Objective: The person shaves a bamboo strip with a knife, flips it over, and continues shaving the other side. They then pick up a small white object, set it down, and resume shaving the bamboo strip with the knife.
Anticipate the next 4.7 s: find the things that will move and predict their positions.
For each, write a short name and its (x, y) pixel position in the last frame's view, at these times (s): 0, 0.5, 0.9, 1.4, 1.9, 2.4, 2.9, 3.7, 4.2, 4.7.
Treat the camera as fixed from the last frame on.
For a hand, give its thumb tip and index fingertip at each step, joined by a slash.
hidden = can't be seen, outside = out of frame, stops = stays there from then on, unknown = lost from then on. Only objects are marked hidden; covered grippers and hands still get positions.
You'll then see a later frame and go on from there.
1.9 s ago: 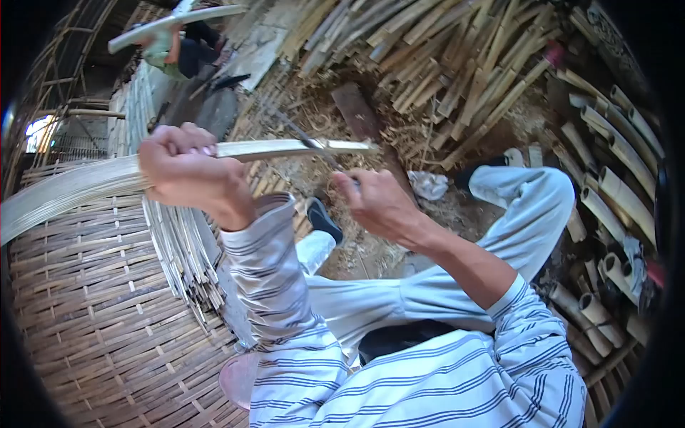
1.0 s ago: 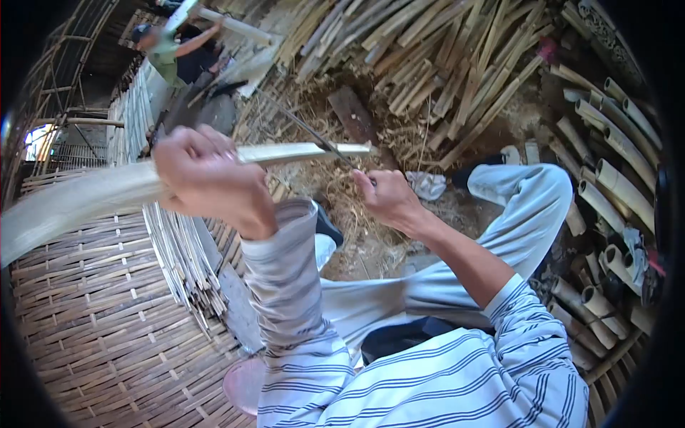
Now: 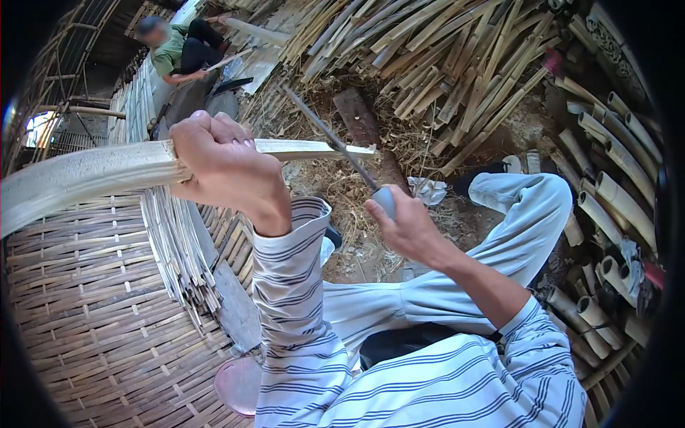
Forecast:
long pale bamboo strip: (155, 163) (151, 168) (158, 163) (164, 166) (290, 150) (283, 153) (279, 157) (268, 152) (276, 153) (289, 158)
long knife with blue handle: (348, 157) (339, 154) (340, 151) (316, 144) (307, 143) (328, 141) (352, 153) (298, 149) (305, 150) (325, 147)
left hand: (191, 117)/(214, 147) (185, 121)/(209, 147) (194, 116)/(217, 142) (188, 121)/(229, 142) (209, 120)/(237, 148) (208, 133)/(224, 156) (198, 139)/(225, 159) (183, 137)/(206, 172) (176, 142)/(195, 177) (177, 155)/(190, 187)
right hand: (369, 202)/(381, 200) (368, 188)/(382, 199) (364, 182)/(377, 198) (347, 184)/(364, 200) (338, 188)/(355, 203) (355, 191)/(370, 201) (366, 194)/(378, 203) (346, 192)/(357, 199) (344, 187)/(358, 197) (350, 180)/(361, 192)

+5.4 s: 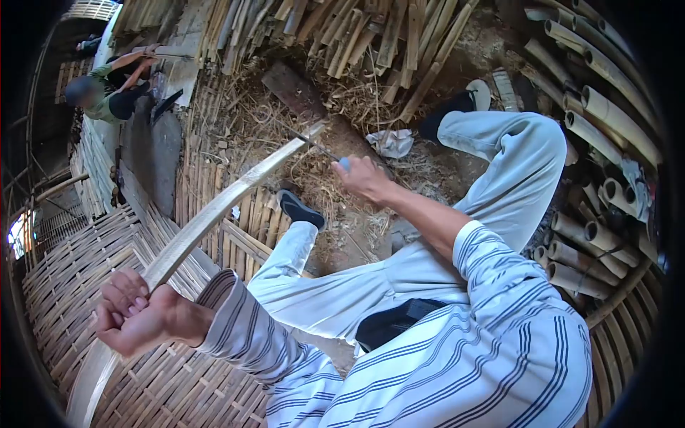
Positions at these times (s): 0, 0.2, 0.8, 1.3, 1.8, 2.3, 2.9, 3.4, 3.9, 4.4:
long pale bamboo strip: (193, 230) (198, 219) (192, 233) (189, 233) (178, 241) (196, 217) (188, 213) (170, 226) (178, 216) (181, 214)
long knife with blue handle: (319, 148) (263, 163) (321, 149) (315, 148) (313, 149) (230, 187) (239, 167) (251, 160) (259, 161) (340, 134)
left hand: (104, 304)/(125, 325) (99, 293)/(120, 315) (100, 299)/(121, 322) (96, 299)/(117, 320) (100, 305)/(120, 323) (92, 295)/(118, 314) (84, 286)/(109, 304) stops
right hand: (334, 160)/(344, 170) (298, 185)/(314, 183) (333, 166)/(348, 178) (337, 167)/(353, 172) (337, 174)/(352, 180) (279, 213)/(301, 203) (286, 195)/(304, 192) (293, 180)/(312, 180) (303, 178)/(320, 180) (354, 150)/(364, 165)

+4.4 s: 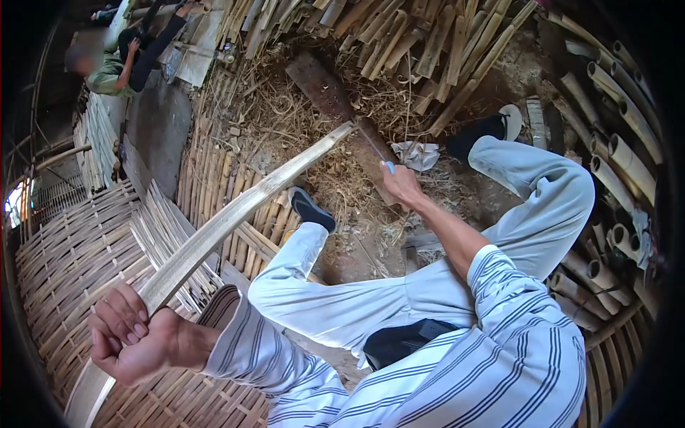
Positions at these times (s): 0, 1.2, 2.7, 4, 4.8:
long pale bamboo strip: (203, 240) (210, 222) (160, 309) (175, 318) (179, 315)
long knife with blue handle: (370, 142) (322, 147) (398, 120) (399, 134) (381, 148)
left hand: (91, 329)/(119, 347) (87, 319)/(114, 335) (101, 345)/(127, 355) (116, 362)/(145, 370) (118, 364)/(146, 369)
right hand: (383, 163)/(391, 179) (345, 170)/(357, 182) (404, 154)/(415, 167) (402, 163)/(413, 173) (400, 176)/(414, 184)

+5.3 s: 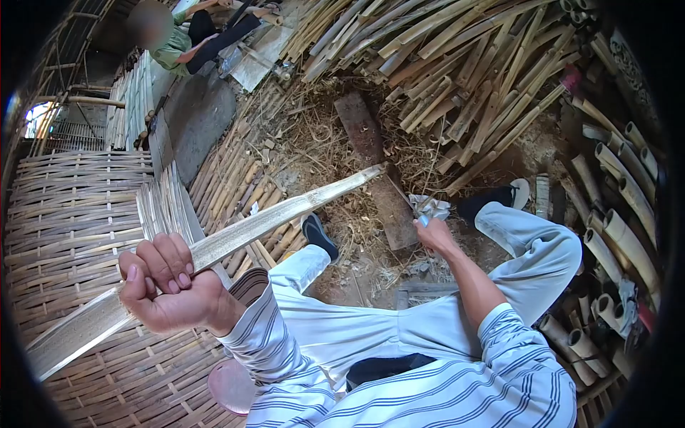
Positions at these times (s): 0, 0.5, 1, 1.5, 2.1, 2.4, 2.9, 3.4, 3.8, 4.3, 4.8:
long pale bamboo strip: (219, 244) (224, 209) (237, 201) (238, 200) (243, 201) (238, 194) (230, 195) (237, 178) (229, 193) (217, 183) (216, 203)
long knife with blue handle: (404, 197) (374, 185) (345, 174) (346, 173) (373, 172) (395, 176) (407, 192) (402, 183) (393, 166) (403, 193) (404, 186)
left hand: (128, 267)/(151, 289) (112, 225)/(131, 251) (114, 222)/(129, 244) (113, 217)/(128, 242) (112, 222)/(128, 244) (111, 209)/(124, 230) (111, 204)/(122, 225) (110, 181)/(125, 211) (114, 201)/(128, 227) (107, 184)/(124, 213) (110, 213)/(127, 239)
right hand: (417, 222)/(428, 233) (393, 205)/(402, 214) (366, 202)/(379, 209) (367, 204)/(381, 208) (386, 193)/(396, 203) (397, 193)/(408, 199) (411, 204)/(420, 204) (411, 198)/(418, 205) (410, 192)/(409, 210) (409, 214)/(419, 219) (406, 202)/(414, 201)

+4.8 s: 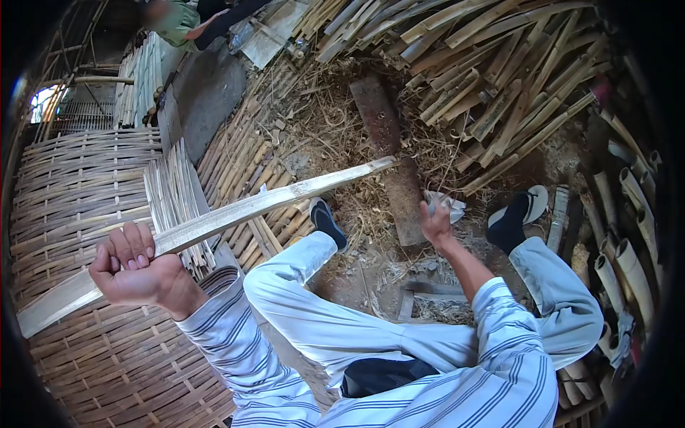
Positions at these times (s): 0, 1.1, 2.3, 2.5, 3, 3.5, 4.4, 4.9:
long pale bamboo strip: (209, 224) (222, 238) (239, 230) (233, 231) (236, 201) (250, 195) (245, 194) (241, 202)
long knife with blue handle: (421, 185) (412, 185) (414, 180) (418, 174) (407, 137) (401, 165) (413, 180) (419, 198)
left hand: (97, 246)/(117, 271) (113, 267)/(132, 289) (112, 267)/(130, 290) (111, 266)/(130, 293) (103, 227)/(115, 250) (95, 223)/(106, 244) (94, 229)/(106, 257) (96, 234)/(109, 260)
right hand: (420, 204)/(429, 202) (426, 205)/(432, 213) (432, 205)/(447, 204) (433, 193)/(449, 192) (422, 181)/(428, 182) (418, 203)/(426, 202) (425, 204)/(432, 209) (428, 220)/(435, 233)

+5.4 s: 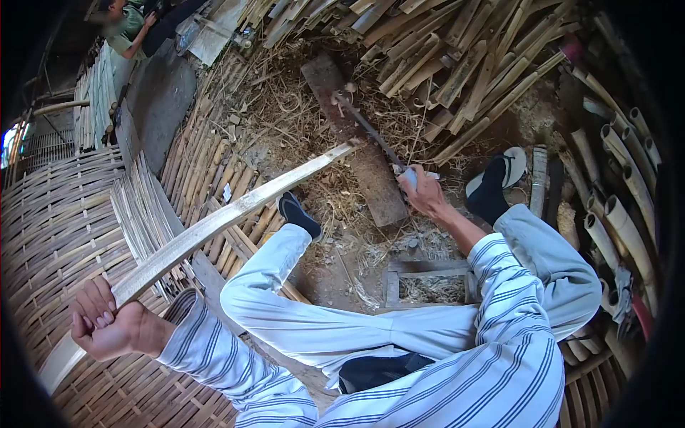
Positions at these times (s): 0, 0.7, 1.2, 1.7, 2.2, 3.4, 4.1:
long pale bamboo strip: (198, 233) (212, 227) (218, 238) (221, 236) (221, 252) (247, 267) (232, 248)
long knife with blue handle: (377, 137) (377, 143) (364, 135) (301, 175) (293, 179) (347, 155) (358, 150)
left hand: (73, 309)/(91, 328) (79, 332)/(84, 338) (76, 338)/(105, 345) (83, 330)/(109, 347) (92, 364)/(122, 371) (159, 419)/(160, 404) (101, 369)/(126, 372)
right hand: (402, 177)/(411, 174) (396, 172)/(399, 179) (380, 167)/(386, 166) (336, 213)/(349, 205) (345, 213)/(358, 211) (378, 188)/(391, 188) (373, 178)/(380, 186)

